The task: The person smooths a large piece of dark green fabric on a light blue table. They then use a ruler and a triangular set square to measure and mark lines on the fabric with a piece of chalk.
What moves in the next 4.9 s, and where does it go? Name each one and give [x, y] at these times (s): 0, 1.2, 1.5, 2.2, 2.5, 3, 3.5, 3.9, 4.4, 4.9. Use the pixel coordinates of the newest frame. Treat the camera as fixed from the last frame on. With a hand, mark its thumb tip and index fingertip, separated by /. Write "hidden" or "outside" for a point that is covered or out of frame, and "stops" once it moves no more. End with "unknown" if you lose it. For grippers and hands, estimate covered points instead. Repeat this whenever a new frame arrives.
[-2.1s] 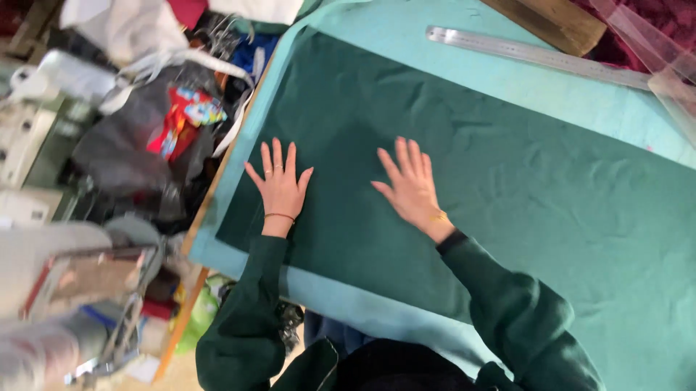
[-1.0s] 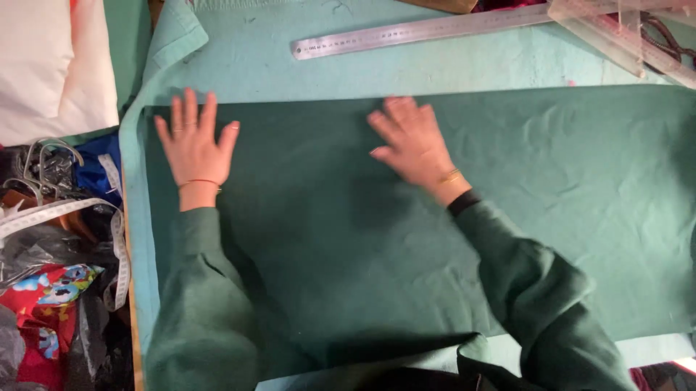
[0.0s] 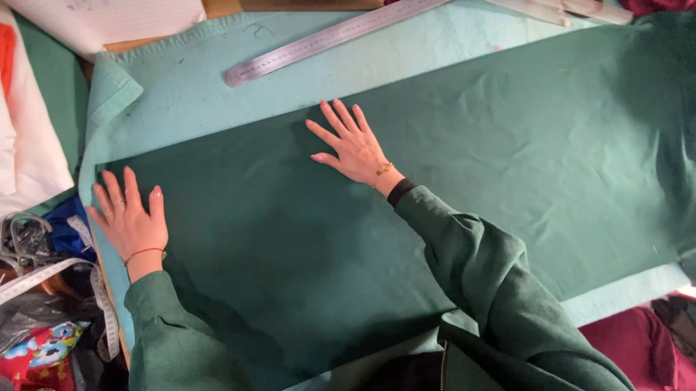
dark green fabric: [402, 201] [402, 201] [402, 201] [447, 196] [449, 196] [471, 191] [478, 186] [471, 188] [462, 191] [475, 188]
left hand: [156, 189]/[127, 169] [403, 280]/[386, 265] [551, 283]/[558, 253] [544, 286]/[549, 256] stops
right hand: [311, 157]/[306, 120] [583, 188]/[601, 159] [567, 191]/[570, 156] [672, 19]/outside [652, 8]/outside [645, 15]/[650, 3] [606, 4]/outside [632, 14]/[640, 1] [624, 20]/[636, 8] [626, 0]/outside

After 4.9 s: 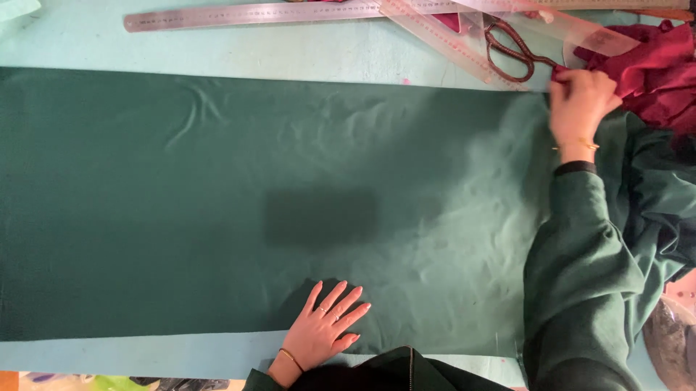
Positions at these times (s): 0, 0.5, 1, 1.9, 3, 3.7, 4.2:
dark green fabric: [332, 215] [265, 210] stops
left hand: [358, 332]/[369, 304] [358, 335]/[369, 306] [357, 341]/[365, 309] [111, 278]/[79, 265] [66, 124]/[31, 97] [82, 80]/[54, 51] [97, 109]/[73, 74]
right hand: [554, 82]/[558, 77] [491, 65]/[494, 41] [519, 122]/[546, 94] [318, 290]/[328, 254] [269, 279]/[287, 250] [277, 274]/[293, 246] [273, 274]/[285, 246]

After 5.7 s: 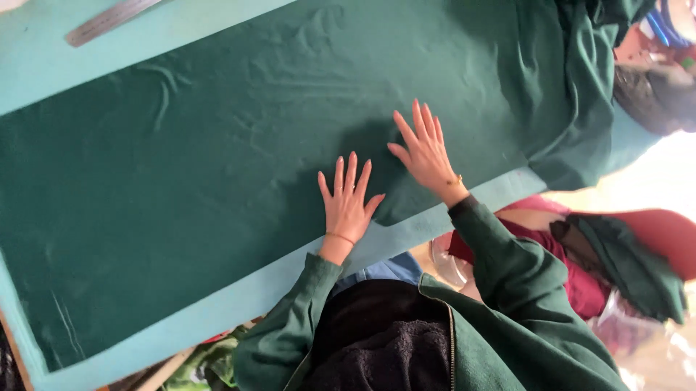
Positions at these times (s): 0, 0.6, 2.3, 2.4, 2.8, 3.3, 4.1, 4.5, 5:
clear triangular set square: outside outside outside outside outside outside [293, 106] [283, 147] [292, 138]
left hand: [385, 195]/[370, 160] [392, 222]/[379, 191] [351, 237]/[351, 232] [353, 237]/[352, 231] [361, 222]/[345, 209] [364, 223]/[340, 205] [362, 233]/[344, 223] [356, 251]/[351, 242] [299, 367]/[295, 360]
right hand: [387, 146]/[395, 113] [369, 143]/[364, 111] outside outside outside outside [323, 119]/[327, 113] [301, 148]/[297, 116] [302, 129]/[306, 112]

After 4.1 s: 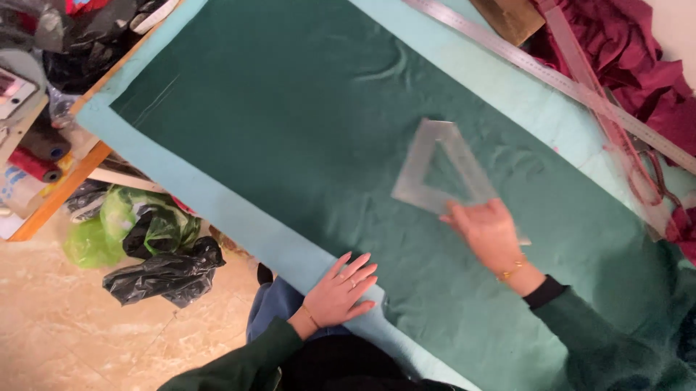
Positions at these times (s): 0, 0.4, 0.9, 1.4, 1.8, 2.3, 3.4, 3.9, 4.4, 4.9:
clear triangular set square: [446, 179] [400, 185] [411, 186] [401, 193] stops
left hand: [376, 304]/[372, 280] [356, 308]/[360, 297] [218, 316]/[223, 308] [202, 352]/[201, 331] [140, 372]/[138, 348] outside/[81, 368] [94, 373]/[96, 347] [100, 375]/[100, 348] [114, 364]/[120, 338] [113, 354]/[123, 327]
right hand: [451, 210]/[459, 211] [410, 202]/[434, 183] [423, 192]/[441, 187] [297, 222]/[298, 219] [303, 248]/[304, 241] [293, 249]/[296, 245] [291, 247]/[297, 245] [293, 247]/[299, 243] [297, 248]/[302, 244] [291, 247]/[298, 244]

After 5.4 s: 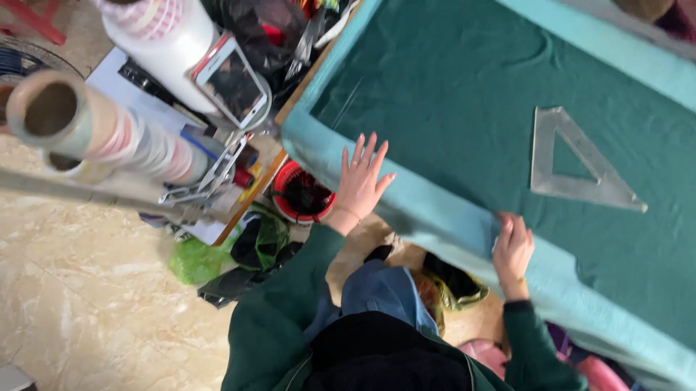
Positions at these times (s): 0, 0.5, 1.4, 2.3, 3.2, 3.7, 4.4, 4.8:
clear triangular set square: [573, 165] [573, 165] [573, 165] [573, 165] [575, 160] [555, 160] [550, 166] [544, 151]
left hand: [393, 176]/[385, 142] [368, 99]/[351, 78] [539, 78]/[549, 50] [526, 45]/[527, 20] [399, 107]/[384, 80] [341, 116]/[322, 91] [365, 126]/[354, 97] [456, 164]/[461, 135]
right hand: [509, 219]/[500, 215] [512, 223]/[497, 222] [535, 191]/[523, 190] [633, 128]/[628, 130] [546, 191]/[568, 176] [525, 183]/[540, 175] [521, 188]/[542, 174] [518, 169]/[537, 159]

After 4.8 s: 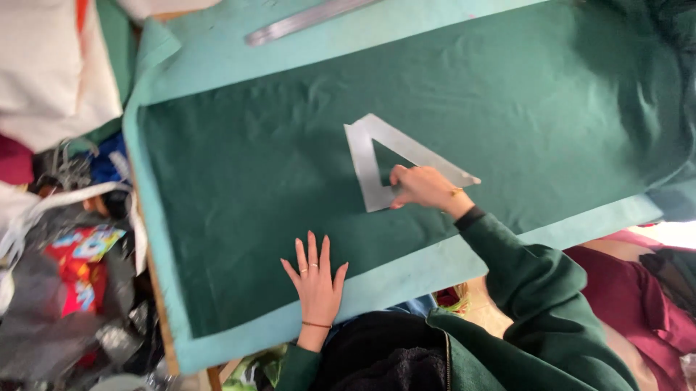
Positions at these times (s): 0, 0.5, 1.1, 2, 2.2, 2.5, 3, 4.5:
clear triangular set square: [397, 165] [407, 109] stops
white tailor's chalk: hidden hidden hidden hidden [360, 189] [285, 244] [337, 256] [336, 249]
long shiny straight ruler: outside outside outside [393, 81] [268, 173] [145, 235] [135, 251] [104, 251]
left hand: [345, 263]/[326, 238] [348, 256]/[326, 236] [346, 254]/[324, 239] [355, 242]/[340, 226] [382, 238]/[339, 215] [314, 271]/[275, 251] [234, 338]/[240, 332] [207, 334]/[202, 348]
right hand: [393, 207]/[398, 182] [429, 50]/[434, 40] outside [428, 89]/[431, 90] [334, 175]/[339, 176] [261, 231]/[261, 228] [311, 242]/[308, 240] [314, 230]/[310, 235]

